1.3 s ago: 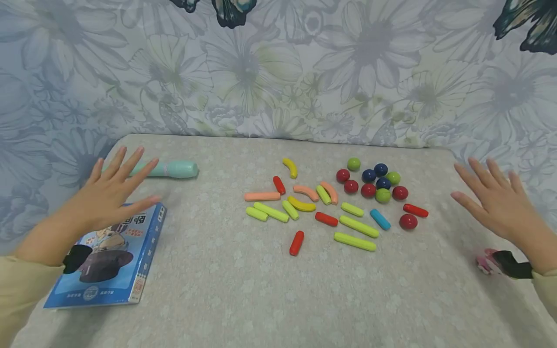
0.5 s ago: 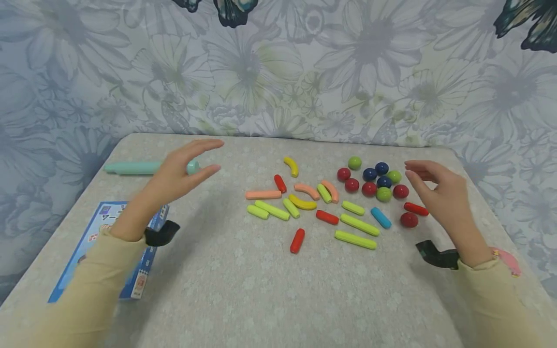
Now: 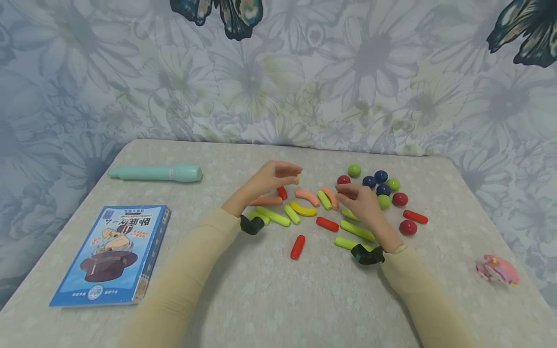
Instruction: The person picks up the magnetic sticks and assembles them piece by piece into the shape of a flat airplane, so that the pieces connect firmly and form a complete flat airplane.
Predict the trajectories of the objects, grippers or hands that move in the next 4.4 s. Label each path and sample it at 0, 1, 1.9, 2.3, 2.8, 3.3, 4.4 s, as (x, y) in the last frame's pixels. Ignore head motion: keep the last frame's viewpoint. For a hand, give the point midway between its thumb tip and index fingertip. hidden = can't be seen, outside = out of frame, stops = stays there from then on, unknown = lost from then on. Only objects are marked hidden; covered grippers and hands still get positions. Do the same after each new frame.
peach curved magnetic stick: (307, 195) (309, 198) (284, 189) (276, 218) (277, 238) (277, 239) (277, 242)
peach curved magnetic stick: (331, 195) (328, 194) (325, 193) (319, 211) (308, 224) (302, 226) (301, 228)
left hand: (292, 175) (302, 197) (279, 190) (274, 217) (276, 236) (277, 238) (277, 241)
right hand: (329, 191) (323, 198) (321, 193) (313, 212) (303, 225) (298, 229) (297, 230)

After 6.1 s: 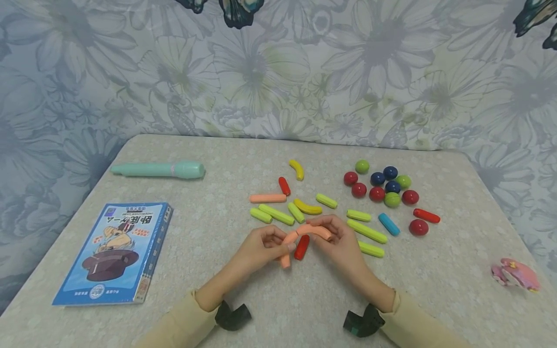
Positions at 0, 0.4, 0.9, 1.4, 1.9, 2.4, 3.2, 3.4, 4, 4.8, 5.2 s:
peach curved magnetic stick: (285, 248) (286, 256) (276, 266) (267, 258) (270, 254) (270, 261) (268, 265) (268, 266) stops
peach curved magnetic stick: (313, 230) (308, 231) (289, 233) (271, 224) (268, 220) (270, 226) (270, 228) (271, 230) (274, 232) stops
short red magnetic stick: (302, 247) (302, 247) (302, 247) (302, 251) (299, 259) (299, 266) (297, 272) (297, 274) (296, 278) stops
short red magnetic stick: (332, 222) (332, 222) (332, 222) (332, 222) (332, 222) (332, 222) (331, 222) (333, 222) (305, 229) (305, 225) (310, 219)
left hand: (286, 244) (286, 243) (275, 238) (261, 231) (259, 229) (262, 236) stops
right hand: (303, 229) (298, 229) (296, 224) (296, 251) (294, 259) (295, 266) (324, 223) (325, 224) (297, 232) (295, 226) (298, 219)

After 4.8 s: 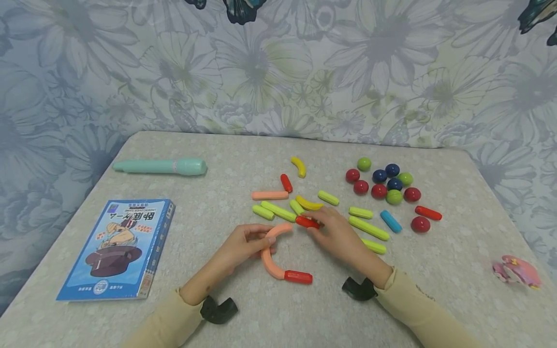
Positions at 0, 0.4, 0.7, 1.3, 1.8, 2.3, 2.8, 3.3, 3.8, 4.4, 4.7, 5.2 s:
peach curved magnetic stick: (277, 230) (277, 229) (277, 230) (276, 230) (271, 239) stops
short red magnetic stick: (307, 222) (313, 216) (310, 222) (303, 226) (298, 229) stops
red magnetic ball: (360, 188) (360, 188) (360, 188) (360, 188) (360, 188) (360, 188) (360, 187) (323, 224) (317, 228) stops
left hand: (269, 235) (269, 235) (268, 235) (269, 236) (283, 231) (281, 232) (280, 232) (281, 232) (280, 232) (277, 233) (277, 233) (287, 251)
right hand: (297, 224) (300, 216) (299, 222) (294, 226) (293, 229) (361, 184) (353, 185) (318, 220) (311, 228) (309, 231) (337, 209) (372, 186)

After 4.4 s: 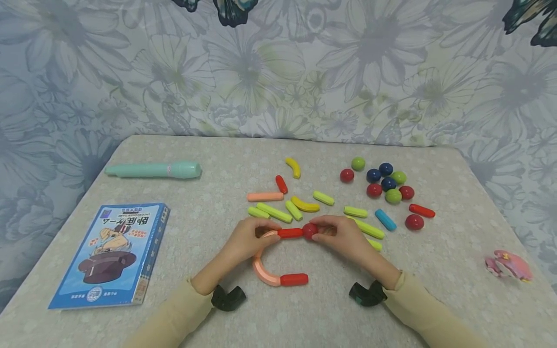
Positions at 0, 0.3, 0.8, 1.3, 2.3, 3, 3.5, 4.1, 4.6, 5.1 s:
red magnetic ball: (373, 190) (373, 190) (371, 190) (367, 189) (322, 266) (316, 270) stops
left hand: (273, 234) (273, 234) (283, 252) (287, 282) (288, 278) (286, 276) (285, 275) (283, 276) (284, 251) (277, 231)
right hand: (304, 231) (332, 209) (366, 185) (362, 187) (315, 263) (310, 267) (308, 268) (355, 216) (325, 200) (300, 205)

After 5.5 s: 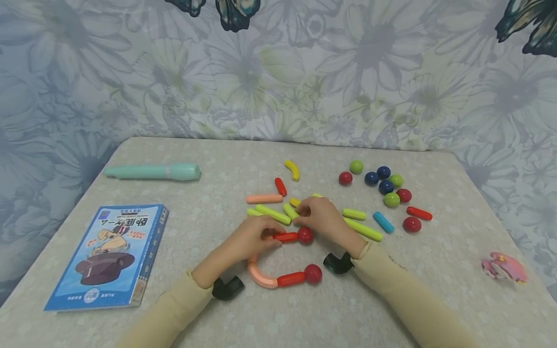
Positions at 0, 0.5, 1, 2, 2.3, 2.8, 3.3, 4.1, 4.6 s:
peach curved magnetic stick: (259, 278) (259, 279) (259, 278) (265, 285) (264, 290) (265, 292) (265, 292) (261, 287) (260, 287)
short red magnetic stick: (291, 279) (291, 279) (291, 279) (291, 282) (289, 292) stops
red magnetic ball: (312, 274) (313, 274) (313, 274) (313, 277) (312, 290) stops
red magnetic ball: (346, 178) (346, 178) (346, 178) (346, 178) (346, 178) (339, 179) (314, 199) stops
short lime magnetic stick: (291, 212) (309, 205) (309, 219) (310, 221) stops
left hand: (276, 240) (278, 241) (278, 242) (302, 238) (302, 236) (301, 237) (303, 238) (308, 208) (309, 208)
right hand: (289, 217) (308, 201) (302, 207) (305, 205) (339, 173) (330, 178) (306, 196) (308, 199) (333, 187)

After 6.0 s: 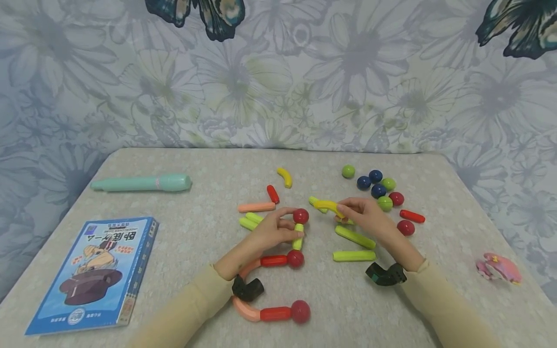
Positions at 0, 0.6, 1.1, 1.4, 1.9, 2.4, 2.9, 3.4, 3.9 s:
peach curved magnetic stick: (249, 267) (248, 267) (247, 268) (242, 277) stops
yellow curved magnetic stick: (327, 205) (317, 207) (312, 203) stops
green magnetic ball: (385, 204) (385, 204) (385, 204) (385, 204) (385, 204) (384, 203) (363, 199) (335, 205) (331, 203)
left hand: (294, 222) (293, 223) (292, 216) (297, 210) (296, 211) (295, 211) (296, 211) (297, 210) (300, 204)
right hand: (328, 208) (318, 205) (313, 200) (308, 196) (358, 183) (378, 203) (354, 200) (328, 205) (325, 203)

